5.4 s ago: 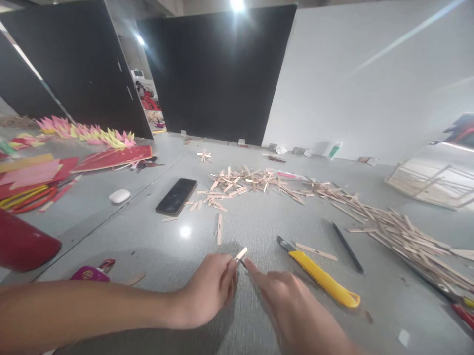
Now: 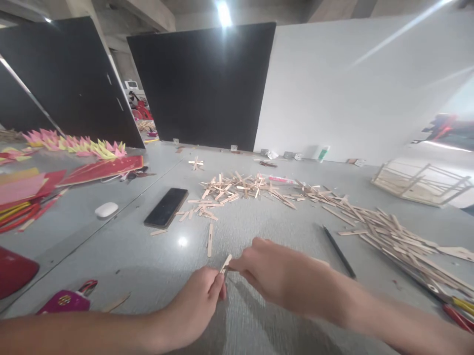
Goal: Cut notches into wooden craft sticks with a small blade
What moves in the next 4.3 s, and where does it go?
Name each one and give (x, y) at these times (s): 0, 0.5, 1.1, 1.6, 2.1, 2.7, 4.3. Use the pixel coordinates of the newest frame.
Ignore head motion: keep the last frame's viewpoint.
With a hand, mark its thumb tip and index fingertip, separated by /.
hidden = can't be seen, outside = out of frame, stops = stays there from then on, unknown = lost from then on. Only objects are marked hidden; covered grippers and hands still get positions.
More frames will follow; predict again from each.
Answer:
small metal blade: (231, 269) (232, 270) (230, 267) (235, 268) (234, 272) (231, 267) (239, 275)
left hand: (222, 270)/(220, 296) (225, 271)/(222, 294) (225, 267)/(220, 289) (217, 269)/(223, 285) (217, 266)/(222, 286) stops
right hand: (267, 271)/(245, 277) (270, 301)/(237, 271) (262, 287)/(229, 272) (282, 299)/(241, 269) (278, 305)/(239, 273) (271, 269)/(244, 278) (281, 310)/(243, 282)

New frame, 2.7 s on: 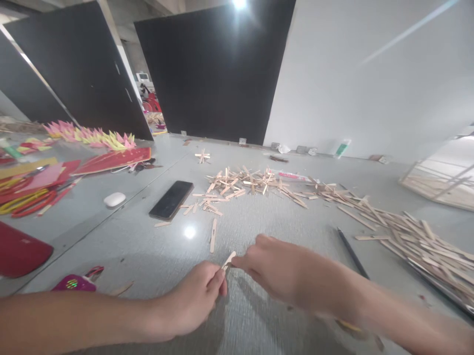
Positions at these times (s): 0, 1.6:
small metal blade: (233, 266) (241, 274)
right hand: (276, 272)/(246, 279) (284, 314)/(245, 281)

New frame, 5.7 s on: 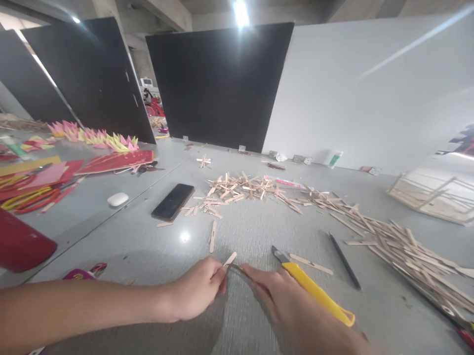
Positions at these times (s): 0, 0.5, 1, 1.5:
left hand: (228, 267)/(221, 290) (231, 267)/(220, 290) (230, 282)/(227, 286) (231, 287)/(229, 283)
right hand: (264, 295)/(240, 280) (276, 298)/(242, 276) (254, 268)/(247, 289) (263, 293)/(240, 281)

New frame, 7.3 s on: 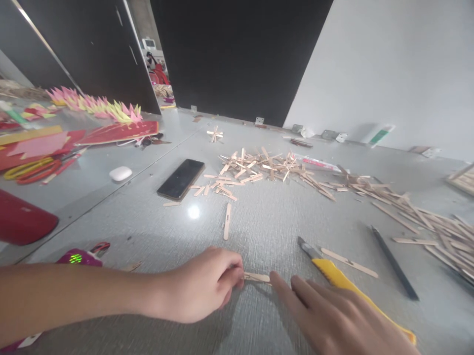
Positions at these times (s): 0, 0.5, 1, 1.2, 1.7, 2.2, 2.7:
wooden craft stick: (252, 277) (253, 277) (253, 277) (255, 281) (254, 284) (252, 245) (256, 244)
small metal blade: hidden (263, 283) (261, 283) (262, 285) (263, 287) (262, 257) (260, 259)
left hand: (241, 269)/(234, 294) (240, 272)/(235, 295) (240, 276)/(234, 297) (239, 280)/(235, 302) (239, 282)/(237, 303) (244, 249)/(233, 278) (244, 247)/(238, 270)

